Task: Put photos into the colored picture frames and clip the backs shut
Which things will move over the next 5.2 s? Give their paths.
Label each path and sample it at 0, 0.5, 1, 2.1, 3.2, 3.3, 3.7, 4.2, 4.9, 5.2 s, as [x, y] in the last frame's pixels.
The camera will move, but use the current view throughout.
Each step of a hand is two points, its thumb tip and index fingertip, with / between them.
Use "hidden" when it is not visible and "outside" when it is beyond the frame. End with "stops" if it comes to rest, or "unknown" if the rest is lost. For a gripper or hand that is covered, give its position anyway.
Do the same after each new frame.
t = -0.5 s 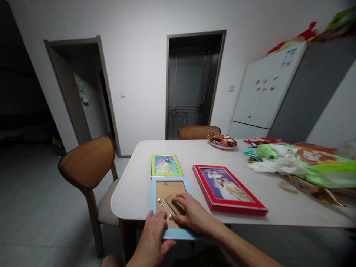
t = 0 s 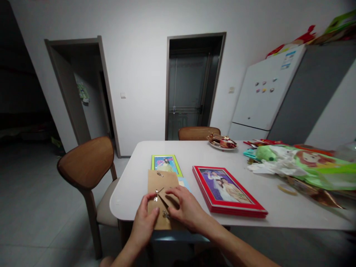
brown backing board of the blue frame: [165, 199] [129, 202] stops
pink photo with cream paper behind it: hidden [174, 206] [180, 200] [146, 206] [180, 203] [178, 205] [177, 202] [174, 204] [171, 208] [174, 202]
left hand: [157, 208]/[155, 196] [123, 205]/[120, 198] [154, 212]/[153, 195] [134, 223]/[131, 212] [158, 217]/[154, 201] [164, 230]/[161, 209] [165, 232]/[167, 214] [165, 231]/[170, 218] [165, 231]/[171, 225] [126, 231]/[128, 207]
right hand: [171, 206]/[166, 194] [190, 202]/[188, 190] [195, 191]/[193, 177] [185, 202]/[183, 192] [190, 194]/[184, 184] [189, 195]/[184, 186] [189, 194]/[184, 185] [187, 195]/[183, 187] [181, 202]/[178, 194] [150, 212]/[149, 203]

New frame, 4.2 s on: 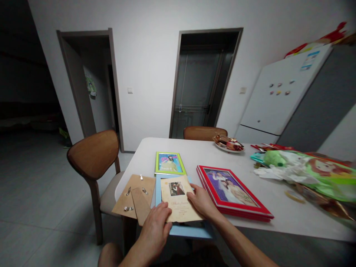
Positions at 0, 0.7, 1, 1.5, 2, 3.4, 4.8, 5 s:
brown backing board of the blue frame: [136, 196] [136, 196] [136, 197] [153, 191] [179, 202] [184, 199] [179, 201] [180, 200]
left hand: [168, 224]/[174, 212] [168, 224]/[174, 219] [130, 220]/[133, 199] [141, 212]/[142, 195] [170, 224]/[172, 213] [173, 224]/[170, 202] [173, 235]/[175, 215] [173, 234]/[175, 214]
right hand: [191, 193]/[187, 185] [185, 199]/[182, 191] [154, 205]/[153, 196] [164, 212]/[157, 191] [193, 221]/[184, 209] [193, 193]/[192, 193] [171, 204]/[167, 206] [178, 220]/[175, 224]

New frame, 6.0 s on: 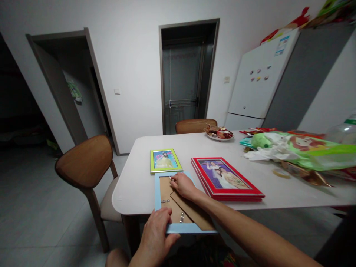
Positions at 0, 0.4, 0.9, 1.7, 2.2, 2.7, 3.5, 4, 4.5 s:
light blue picture frame: [180, 200] [180, 201] [181, 188] [226, 170] [223, 173] stops
brown backing board of the blue frame: [179, 200] [179, 201] [182, 188] hidden hidden hidden hidden hidden hidden
lime green picture frame: [165, 160] [165, 160] [165, 160] [165, 160] [164, 160] [168, 184] [171, 189] [175, 195] [174, 196]
brown backing board of the green frame: hidden hidden hidden hidden hidden hidden [172, 186] [175, 194] [174, 195]
photo of a girl in a yellow dress with white paper behind it: [165, 160] [165, 160] [165, 160] [165, 160] [164, 159] [168, 183] hidden hidden hidden
left hand: [174, 236]/[173, 213] [175, 238]/[174, 215] [181, 219]/[183, 205] [217, 189]/[211, 176] [178, 184]/[173, 176] [163, 220]/[170, 225] [167, 219]/[173, 202] [169, 228]/[176, 214] [167, 228]/[171, 214]
right hand: [172, 182]/[172, 183] [170, 176]/[171, 178] [201, 175]/[197, 173] [233, 161]/[230, 159] [174, 172]/[172, 165] [168, 209]/[163, 199] [187, 172]/[185, 165] [190, 191]/[186, 182] [186, 187]/[185, 187]

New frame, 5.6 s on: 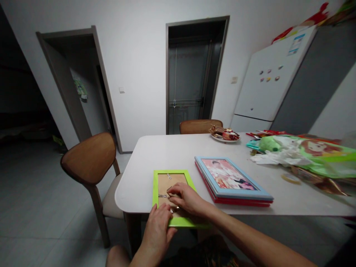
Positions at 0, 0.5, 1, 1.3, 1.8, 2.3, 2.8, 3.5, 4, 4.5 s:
lime green picture frame: [176, 196] [176, 197] [176, 196] [177, 196] [179, 198] [176, 192] [177, 191] [191, 180] [180, 189] [177, 195]
brown backing board of the green frame: [176, 195] [175, 196] [176, 196] [176, 195] [171, 185] [136, 192] [134, 193] stops
photo of a girl in a yellow dress with white paper behind it: hidden hidden hidden hidden hidden [169, 190] [171, 189] [170, 175] [144, 185] [146, 184]
left hand: [169, 228]/[175, 215] [170, 228]/[176, 215] [170, 227]/[177, 213] [168, 225]/[175, 209] [165, 202]/[160, 188] [127, 196]/[126, 187] [148, 201]/[148, 188] [183, 195]/[171, 175] [135, 186]/[133, 177] [135, 190]/[131, 179]
right hand: [169, 199]/[167, 195] [167, 181]/[168, 182] [170, 178]/[168, 178] [174, 190]/[173, 182] [175, 189]/[173, 185] [189, 190]/[187, 181] [193, 187]/[191, 174] [182, 173]/[183, 155] [194, 185]/[192, 170] [177, 191]/[174, 182]

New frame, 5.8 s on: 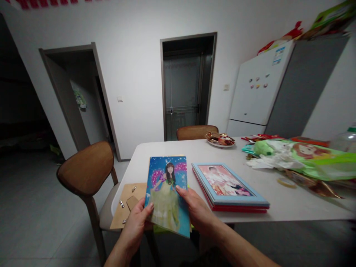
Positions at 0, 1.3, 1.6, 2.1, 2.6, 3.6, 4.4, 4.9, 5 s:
lime green picture frame: [172, 209] [174, 200] [173, 200] [174, 200] [174, 200] [171, 201] stops
brown backing board of the green frame: [130, 205] [130, 205] [130, 205] [133, 205] [144, 195] [170, 200] stops
left hand: [156, 202]/[158, 196] [169, 230]/[169, 220] [169, 233]/[168, 224] [125, 231]/[128, 210] [138, 216]/[139, 201] [169, 237]/[169, 224] [167, 234]/[167, 211] [165, 232]/[165, 207] [165, 231]/[166, 208]
right hand: [178, 183]/[164, 186] [176, 182]/[177, 183] [177, 187]/[182, 188] [149, 206]/[150, 198] [158, 211]/[151, 196] [184, 213]/[177, 204] [185, 196]/[183, 197] [176, 220]/[172, 220] [177, 220]/[173, 221]

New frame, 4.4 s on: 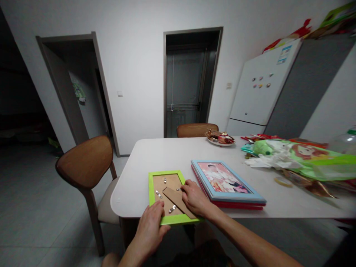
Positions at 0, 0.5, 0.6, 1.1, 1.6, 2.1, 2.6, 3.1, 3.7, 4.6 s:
lime green picture frame: [170, 196] [170, 195] [170, 195] [170, 196] [170, 198] [170, 200] [172, 201] [171, 201] [163, 182] [224, 175]
brown backing board of the green frame: [170, 195] [170, 195] [170, 194] [169, 195] [169, 197] [169, 199] [171, 199] [171, 200] [165, 179] hidden
left hand: [165, 228]/[166, 206] [164, 226]/[164, 203] [163, 226]/[165, 203] [163, 226]/[165, 207] [162, 231]/[164, 207] [163, 236]/[164, 211] [172, 241]/[175, 217] [167, 234]/[170, 209] [165, 196]/[167, 181] [211, 187]/[205, 173]
right hand: [184, 192]/[182, 193] [175, 215]/[171, 215] [176, 215]/[172, 216] [158, 200]/[158, 200] [166, 182]/[167, 185] [163, 178]/[164, 177] [168, 176]/[168, 175] [167, 177]/[169, 177] [188, 172]/[187, 176] [239, 174]/[236, 170]

